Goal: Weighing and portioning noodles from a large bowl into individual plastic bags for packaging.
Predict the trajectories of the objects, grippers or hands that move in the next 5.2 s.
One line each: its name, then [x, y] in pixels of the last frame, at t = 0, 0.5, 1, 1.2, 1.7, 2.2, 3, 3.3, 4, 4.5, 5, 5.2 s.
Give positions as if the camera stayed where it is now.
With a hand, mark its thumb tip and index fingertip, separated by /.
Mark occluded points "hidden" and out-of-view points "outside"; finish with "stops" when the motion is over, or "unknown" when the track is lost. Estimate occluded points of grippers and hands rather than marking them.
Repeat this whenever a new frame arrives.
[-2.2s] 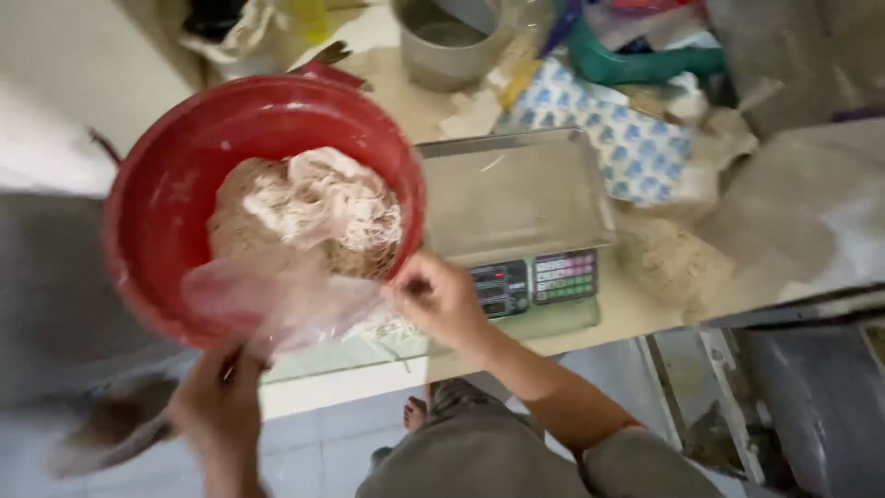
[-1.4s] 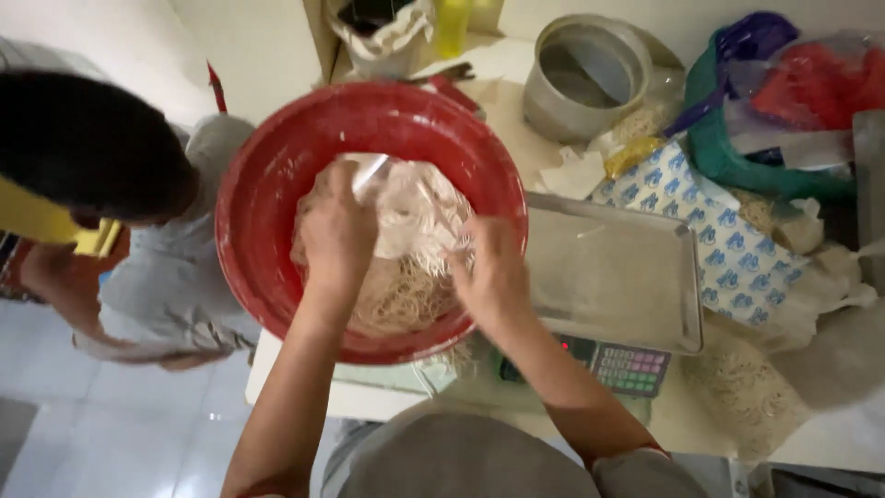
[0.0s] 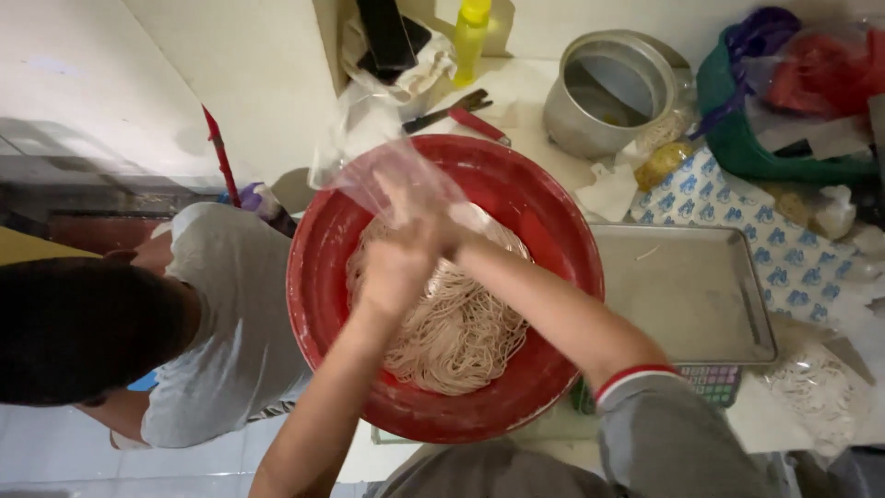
clear plastic bag: [380, 155] [355, 194] [364, 188] [383, 166] [447, 170] [417, 185] [362, 251] [383, 265] [416, 266] [417, 265] [344, 259] [390, 266]
long bundle of pale noodles: [463, 263] [477, 274] [479, 271] [524, 238] [494, 276] [399, 184] [407, 240] [445, 244] [429, 290] [418, 271] [416, 253] [467, 237]
left hand: [424, 229]/[436, 214] [298, 220]/[303, 207] [314, 205]/[329, 199] [350, 196]/[347, 176] [486, 247]/[501, 237] [461, 252]/[460, 257] [319, 188]/[348, 194] [370, 205]/[373, 191] [415, 229]/[424, 234] [386, 124]/[432, 154] [283, 128]/[338, 149] [360, 181]/[381, 202]
right hand: [368, 209]/[377, 148] [482, 309]/[451, 240] [502, 298]/[479, 252] [535, 278]/[514, 207] [491, 313]/[461, 267] [450, 284]/[426, 272] [447, 251]/[436, 236] [432, 238]/[426, 196] [402, 263]/[394, 248] [430, 354]/[415, 269] [492, 269]/[476, 212] [501, 244]/[474, 153]

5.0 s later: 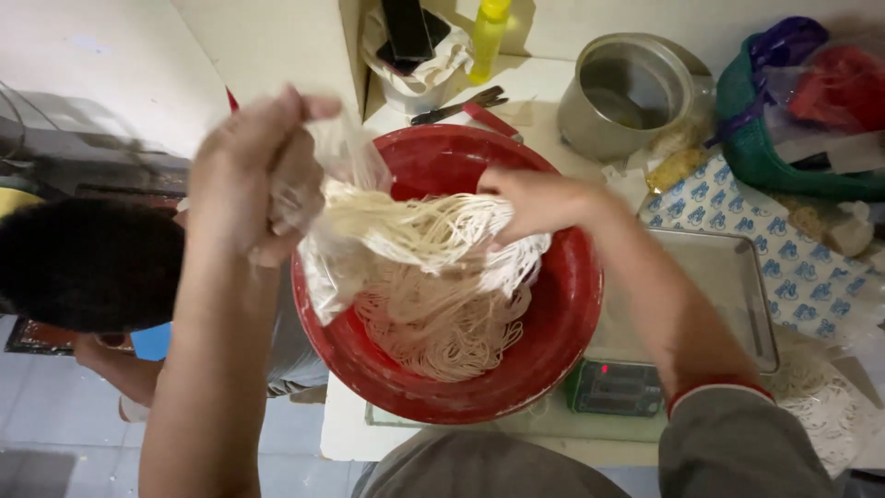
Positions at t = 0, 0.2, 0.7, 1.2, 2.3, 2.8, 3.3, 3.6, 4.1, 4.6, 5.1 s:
clear plastic bag: [339, 221] [385, 237] [397, 227] [420, 273] [413, 267] [391, 274] [413, 268] [383, 254] [396, 259] [383, 236] [403, 284]
long bundle of pale noodles: [415, 232] [465, 218] [401, 232] [433, 285] [440, 230] [396, 281] [427, 274] [400, 256] [465, 230] [390, 243] [419, 305]
left hand: [288, 91]/[338, 114] [361, 152]/[380, 174] [441, 205]/[453, 229] [423, 169]/[432, 184] [417, 179]/[418, 184] [452, 244]/[464, 244] [396, 178]/[414, 192] [336, 157]/[366, 172] [387, 188]/[400, 203] [444, 230]/[445, 235] [408, 242]/[412, 243]
right hand: [488, 254]/[477, 199] [495, 223]/[475, 135] [415, 243]/[412, 258] [443, 267]/[444, 231] [439, 229]/[466, 164] [414, 258]/[417, 250] [416, 332]/[471, 227] [421, 308]/[421, 268] [476, 237]/[476, 199] [423, 263]/[419, 257] [407, 280]/[383, 261]

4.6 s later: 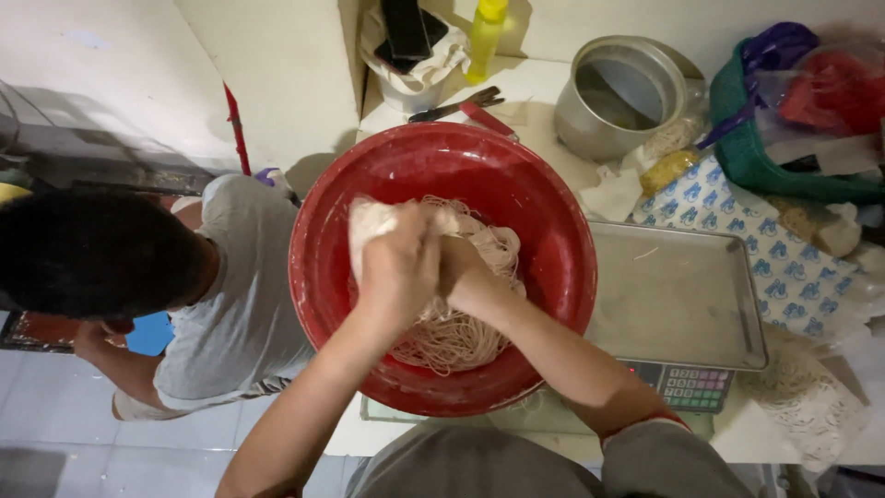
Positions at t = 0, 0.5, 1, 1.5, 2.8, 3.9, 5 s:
clear plastic bag: [380, 235] [399, 283] [365, 275] [378, 277] [419, 286] [461, 276] [730, 288]
long bundle of pale noodles: [387, 242] [416, 304] [381, 273] [434, 274] [426, 279] [460, 281] [715, 288]
left hand: [441, 230]/[442, 235] [405, 241]/[409, 242] [309, 199]/[327, 211] [341, 204]/[356, 216] [407, 227]/[412, 225] [455, 297]/[453, 257] [662, 286]/[666, 288]
right hand: [420, 262]/[416, 256] [403, 279]/[381, 260] [414, 312]/[407, 277] [478, 288]/[452, 252] [401, 322]/[393, 297] [647, 358]/[636, 321] [775, 296]/[734, 275]

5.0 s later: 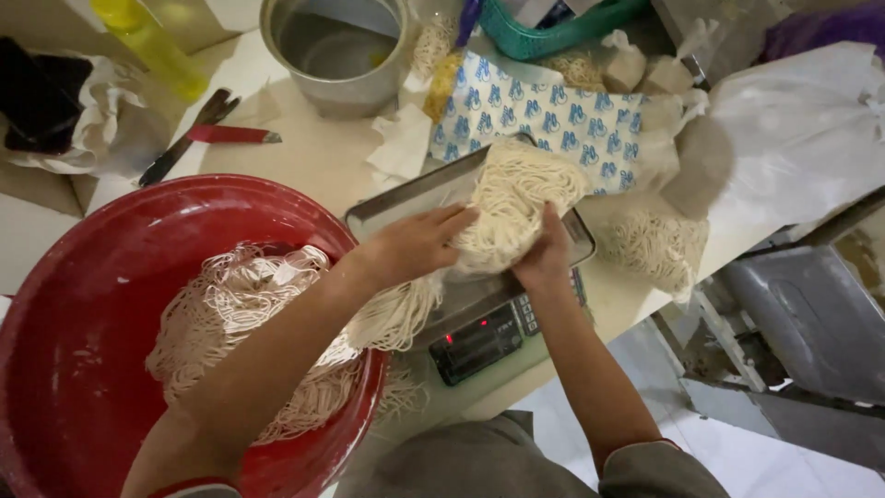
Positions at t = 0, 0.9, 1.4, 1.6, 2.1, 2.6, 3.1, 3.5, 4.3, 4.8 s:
clear plastic bag: [512, 208] [497, 254] stops
long bundle of pale noodles: [505, 210] [479, 268] stops
small clump of noodle scraps: [397, 394] [397, 394] [397, 394] [397, 394] [397, 394] [397, 394] [381, 411] [424, 384] [394, 243] [395, 250]
left hand: [448, 244]/[449, 247] [362, 236]/[386, 237] [432, 335]/[404, 227] [380, 376]/[361, 242] [370, 329]/[348, 285] [367, 336]/[356, 291] [350, 351]/[350, 306] [315, 332]/[312, 284] [292, 328]/[288, 289] [290, 324]/[288, 289]
right hand: [553, 193]/[523, 182] [640, 259]/[685, 225] [572, 297]/[587, 256] [480, 358]/[497, 291] [415, 332]/[412, 268] [391, 440]/[375, 388] [363, 418]/[367, 400] [432, 387]/[441, 360] [425, 226]/[393, 201] [513, 247]/[520, 232]

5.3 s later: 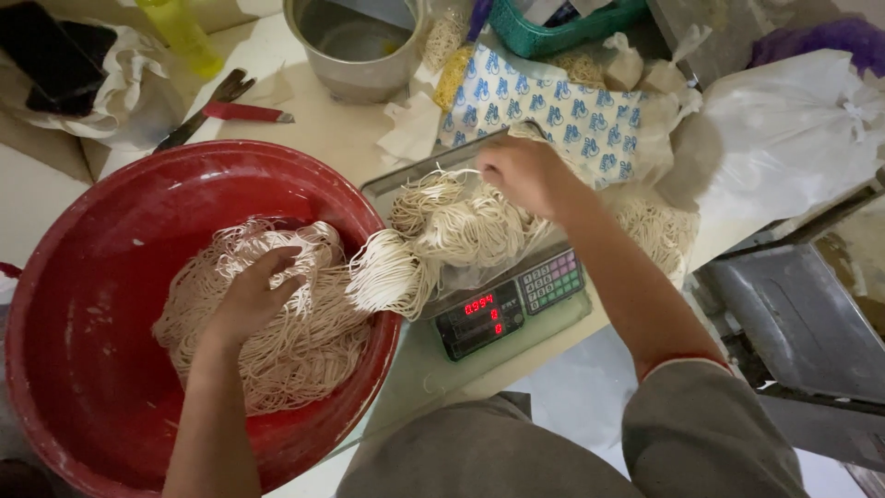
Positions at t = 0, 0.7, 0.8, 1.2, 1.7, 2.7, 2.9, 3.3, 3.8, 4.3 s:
long bundle of pale noodles: [484, 225] [484, 225] [502, 196] [486, 212] [493, 214] [503, 199] [502, 199] [506, 199] [498, 198] [488, 194]
left hand: [303, 284]/[301, 251] [377, 311]/[367, 266] [371, 315]/[374, 290] [376, 366]/[373, 338] [402, 265]/[379, 250] [404, 227]/[403, 200] [403, 229]/[400, 205] [403, 244]/[404, 209] [390, 247]/[392, 218] [410, 277]/[350, 158]
right hand: [492, 178]/[493, 184] [426, 233]/[400, 202] [425, 239]/[399, 210] [409, 264]/[385, 240] [383, 261]/[368, 205] [391, 234]/[387, 186] [395, 236]/[385, 195] [393, 244]/[384, 192] [385, 246]/[383, 217] [396, 263]/[357, 209]

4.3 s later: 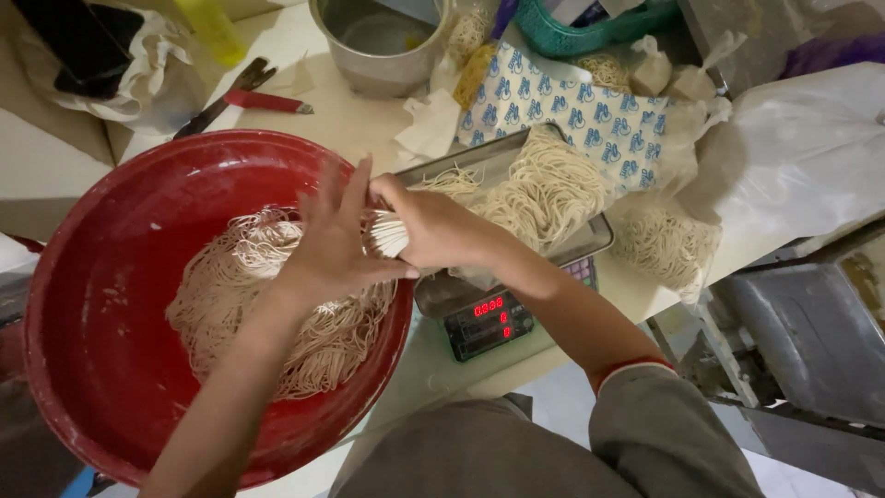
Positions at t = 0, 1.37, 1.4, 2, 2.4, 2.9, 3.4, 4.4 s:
long bundle of pale noodles: [514, 212] [512, 212] [512, 212] [513, 217] [517, 212] [509, 215] [484, 208] [482, 223]
torn handful of noodles: hidden hidden hidden hidden hidden [363, 301] [323, 323] [325, 334]
left hand: [424, 282]/[369, 159] [390, 247]/[385, 232] [387, 239]/[384, 230] [371, 210]/[375, 211] [377, 215]/[381, 224] [390, 300]/[380, 292] [359, 328]/[369, 324] [359, 330]/[365, 326]
right hand: [410, 266]/[374, 210] [413, 246]/[391, 217] [412, 249]/[393, 217] [407, 235]/[394, 215] [402, 248]/[409, 233] [396, 250]/[400, 248] [474, 142]/[480, 142] [436, 156]/[456, 147]

